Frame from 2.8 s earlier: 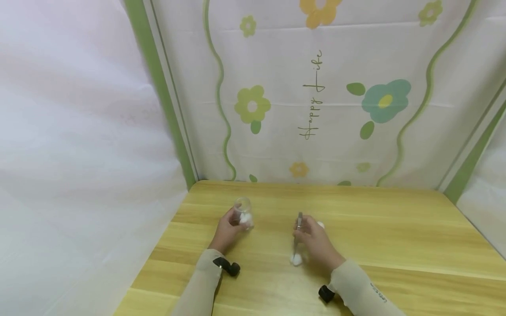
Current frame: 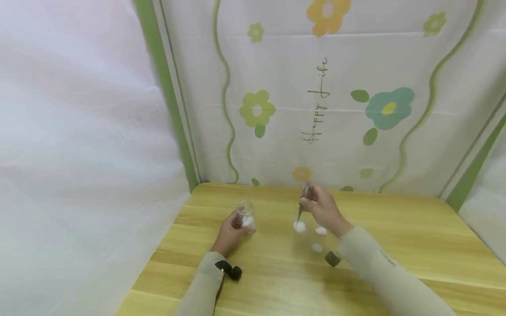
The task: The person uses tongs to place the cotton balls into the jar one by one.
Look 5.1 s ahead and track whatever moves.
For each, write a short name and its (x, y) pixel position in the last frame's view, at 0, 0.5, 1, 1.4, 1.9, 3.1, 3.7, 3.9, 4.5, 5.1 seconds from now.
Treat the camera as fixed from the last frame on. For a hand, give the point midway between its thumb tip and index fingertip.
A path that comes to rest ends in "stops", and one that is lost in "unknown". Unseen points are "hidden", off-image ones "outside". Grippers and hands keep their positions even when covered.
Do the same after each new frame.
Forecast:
metal tweezers: (302, 204) (299, 195) (295, 190) (290, 184) (284, 182) (273, 179) (267, 179) (265, 178) (260, 180) (255, 179)
white cotton ball: (300, 226) (295, 218) (290, 211) (284, 208) (278, 207) (269, 203) (262, 202) (261, 201) (255, 203) (248, 201)
right hand: (303, 199) (299, 189) (295, 181) (289, 179) (283, 177) (272, 174) (266, 173) (264, 172) (258, 173) (253, 172)

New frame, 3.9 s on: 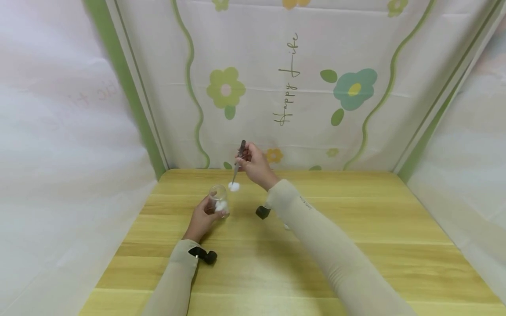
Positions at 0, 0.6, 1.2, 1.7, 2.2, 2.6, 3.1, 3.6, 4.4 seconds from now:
metal tweezers: (238, 162) (233, 164) (227, 163) (226, 167) (229, 168) (230, 168) (232, 168) (241, 166) (253, 168)
white cotton ball: (234, 186) (228, 189) (221, 187) (219, 190) (220, 191) (220, 190) (221, 202) hidden hidden
right hand: (236, 156) (230, 158) (225, 157) (225, 161) (227, 162) (228, 161) (230, 162) (239, 160) (251, 162)

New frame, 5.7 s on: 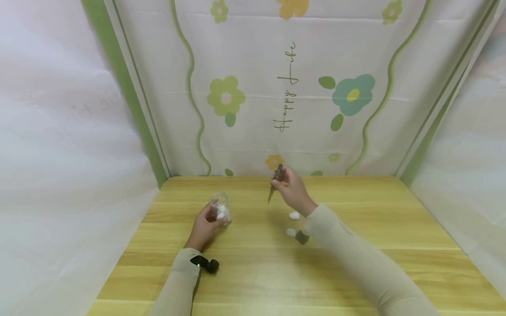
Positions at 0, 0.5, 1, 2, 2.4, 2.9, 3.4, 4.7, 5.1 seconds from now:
metal tweezers: (274, 183) (282, 185) (289, 186) (297, 194) (299, 197) (300, 198) (299, 200) (299, 197) (299, 195)
right hand: (273, 178) (281, 179) (287, 181) (296, 188) (298, 192) (298, 193) (298, 196) (298, 193) (298, 191)

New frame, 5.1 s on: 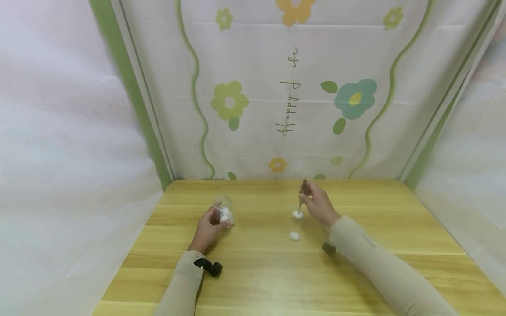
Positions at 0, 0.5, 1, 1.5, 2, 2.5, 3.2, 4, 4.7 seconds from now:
metal tweezers: (302, 197) (302, 195) (301, 193) (299, 189) (294, 183) (286, 181) (275, 176) (265, 175) (254, 174)
white cotton ball: (297, 214) (297, 211) (294, 210) (290, 207) (284, 201) (275, 199) (264, 194) (254, 194) (244, 194)
right hand: (301, 193) (301, 191) (300, 189) (298, 184) (294, 178) (288, 175) (275, 171) (265, 170) (253, 169)

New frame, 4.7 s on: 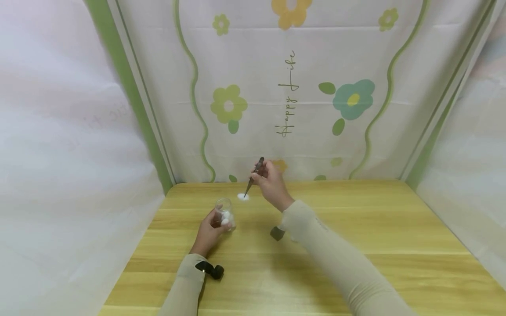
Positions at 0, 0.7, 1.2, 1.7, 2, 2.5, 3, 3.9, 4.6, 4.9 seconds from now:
metal tweezers: (253, 176) (244, 177) (239, 177) (234, 179) (233, 182) (235, 185) (236, 186) (238, 185) (239, 185) (244, 187)
white cotton ball: (244, 197) (234, 197) (230, 199) (225, 201) (224, 203) (225, 205) (226, 207) (227, 214) hidden hidden
right hand: (253, 171) (242, 172) (237, 172) (233, 174) (232, 176) (234, 180) (235, 181) (237, 179) (238, 180) (243, 181)

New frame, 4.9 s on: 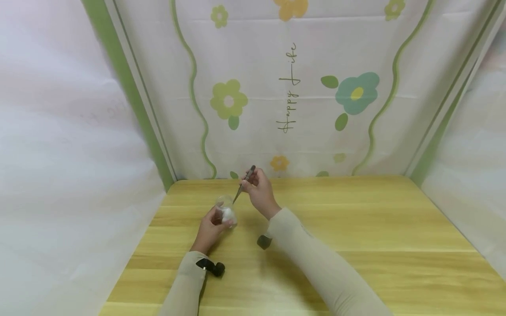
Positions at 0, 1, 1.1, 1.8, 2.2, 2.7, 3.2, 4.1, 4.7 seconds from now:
metal tweezers: (244, 184) (255, 189) (257, 189) (266, 190) (269, 191) (277, 192) (283, 194) (292, 201) (300, 205)
right hand: (243, 178) (255, 182) (257, 182) (266, 184) (270, 185) (278, 186) (284, 189) (294, 195) (302, 199)

